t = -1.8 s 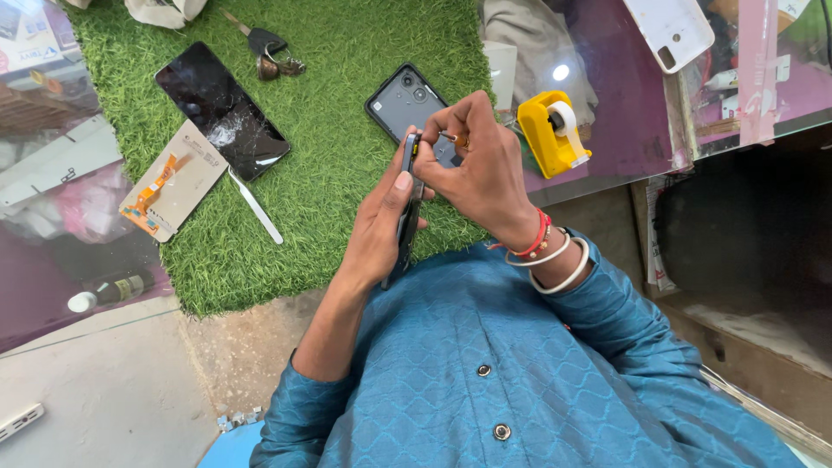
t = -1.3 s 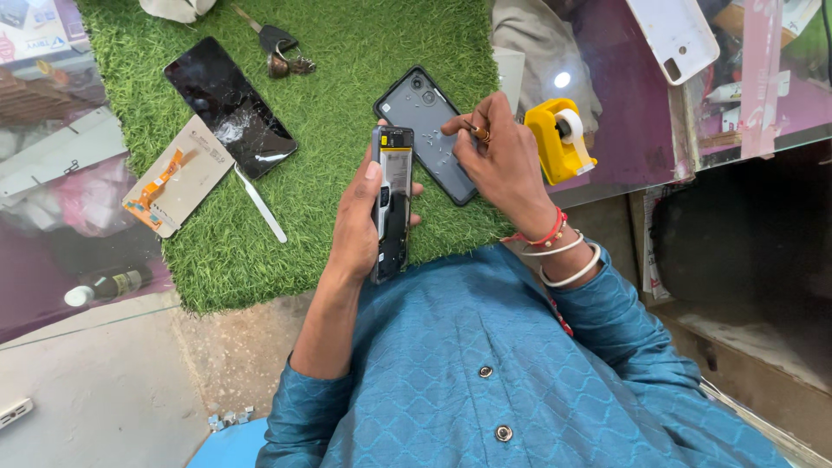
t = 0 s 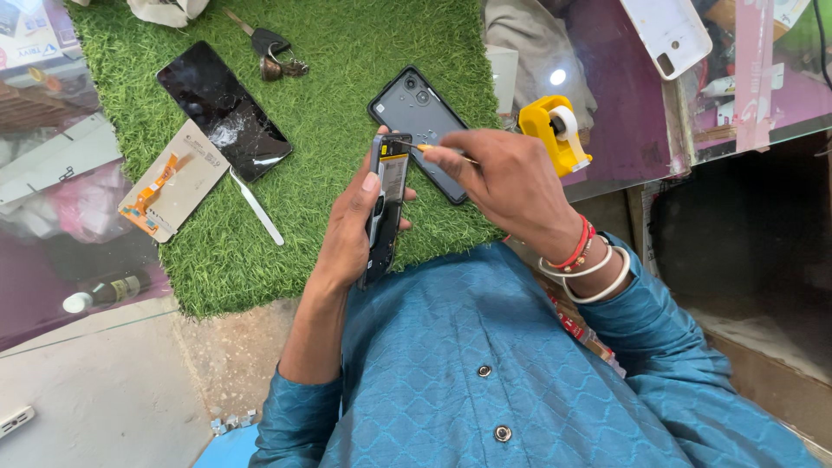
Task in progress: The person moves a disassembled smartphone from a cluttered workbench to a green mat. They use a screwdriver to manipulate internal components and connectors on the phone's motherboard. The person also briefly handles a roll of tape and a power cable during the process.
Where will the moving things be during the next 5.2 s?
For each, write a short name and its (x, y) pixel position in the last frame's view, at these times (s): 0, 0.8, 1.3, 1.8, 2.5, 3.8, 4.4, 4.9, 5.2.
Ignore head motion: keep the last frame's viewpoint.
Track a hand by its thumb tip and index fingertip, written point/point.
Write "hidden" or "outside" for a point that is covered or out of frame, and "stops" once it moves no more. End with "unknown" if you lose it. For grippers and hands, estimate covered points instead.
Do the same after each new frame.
opened smartphone with exposed battery: (386, 208) (386, 208) (391, 207) (394, 209) (406, 212) (377, 207) (385, 207) (384, 198) (377, 203)
gold precision screwdriver: (439, 152) (443, 152) (447, 150) (445, 145) (447, 147) (440, 151) (454, 139) (449, 139) (438, 131)
left hand: (369, 173)/(381, 133) (372, 174)/(381, 133) (377, 171)/(385, 130) (382, 171)/(390, 132) (399, 178)/(406, 135) (345, 171)/(369, 131) (369, 168)/(382, 128) (368, 165)/(375, 122) (359, 161)/(367, 116)
right hand: (440, 160)/(447, 152) (437, 158)/(460, 139) (438, 157)/(453, 138) (443, 156)/(447, 140) (422, 148)/(457, 129) (438, 157)/(434, 137) (443, 140)/(464, 138) (434, 160)/(451, 130) (429, 145)/(456, 123)

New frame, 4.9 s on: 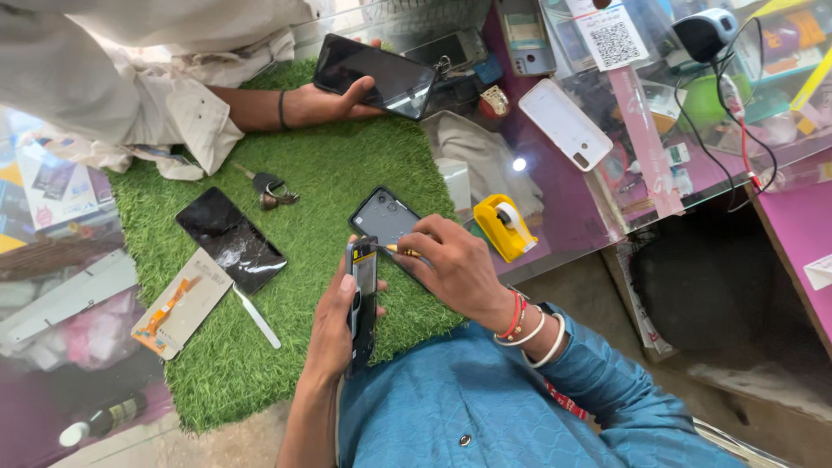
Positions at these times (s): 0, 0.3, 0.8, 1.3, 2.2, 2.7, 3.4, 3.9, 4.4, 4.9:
gold precision screwdriver: (406, 252) (398, 247) (405, 248) (414, 249) (412, 246) (420, 235) (406, 251) (407, 253) (397, 244) (403, 240)
left hand: (347, 278)/(352, 244) (339, 276)/(345, 240) (345, 276)/(351, 243) (354, 275)/(361, 243) (367, 280)/(372, 244) (341, 273)/(349, 241) (322, 277)/(342, 241) (347, 285)/(357, 249) (329, 275)/(341, 243) (329, 274)/(341, 239)
right hand: (396, 269)/(407, 245) (392, 258)/(411, 239) (398, 256)/(411, 240) (404, 256)/(417, 241) (388, 251)/(399, 240) (410, 246)/(416, 238) (412, 255)/(407, 244) (407, 253)/(419, 254) (392, 254)/(401, 240) (401, 248)/(407, 237)

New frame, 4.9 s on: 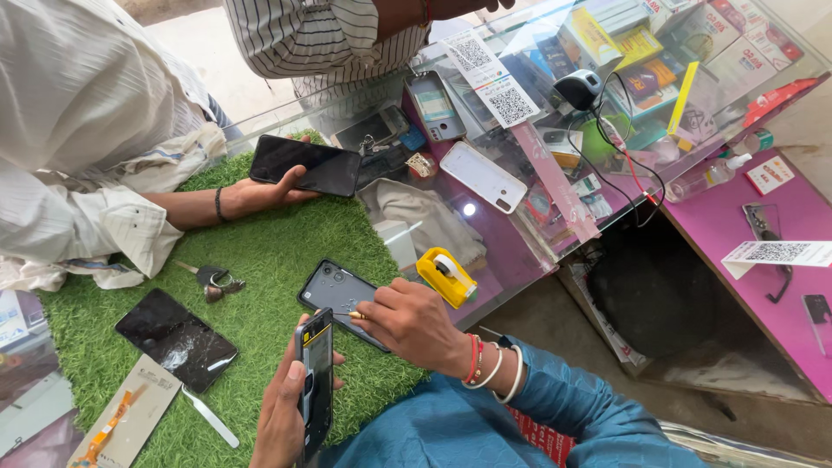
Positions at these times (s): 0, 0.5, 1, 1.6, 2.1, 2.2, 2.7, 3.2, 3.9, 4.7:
opened smartphone with exposed battery: (316, 380) (317, 375) (321, 378) (337, 376) (334, 376) (335, 376) (338, 379) (339, 380) (324, 383) (338, 377)
left hand: (293, 362)/(303, 324) (294, 357)/(301, 319) (298, 356)/(305, 319) (314, 358)/(318, 320) (314, 356)/(320, 319) (316, 356)/(321, 318) (315, 358)/(323, 320) (314, 356)/(321, 320) (287, 361)/(327, 338) (323, 368)/(330, 334)
right hand: (357, 325)/(362, 313) (353, 324)/(373, 304) (353, 313)/(371, 305) (362, 326)/(376, 304) (363, 317)/(371, 304) (362, 323)/(370, 304) (362, 320)/(365, 304) (360, 317)/(368, 305) (369, 332)/(363, 320) (366, 331)/(381, 327)

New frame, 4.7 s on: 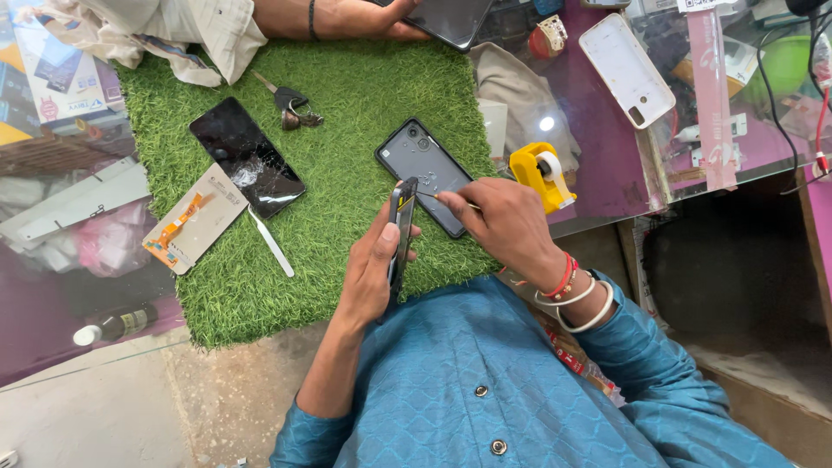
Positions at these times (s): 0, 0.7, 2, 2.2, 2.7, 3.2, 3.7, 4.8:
opened smartphone with exposed battery: (400, 242) (383, 256) (395, 251) stops
gold precision screwdriver: (449, 199) hidden (411, 193) (412, 192) (425, 188) (426, 188) (414, 192) (423, 178)
left hand: (390, 228)/(398, 194) (338, 226)/(389, 205) (356, 229)/(399, 208) stops
right hand: (443, 202)/(458, 203) (392, 198)/(400, 185) (415, 201)/(445, 185) (425, 200)/(449, 183) (423, 198)/(448, 183) (424, 195)/(451, 187) (425, 190)/(424, 184) (428, 192)/(413, 172)

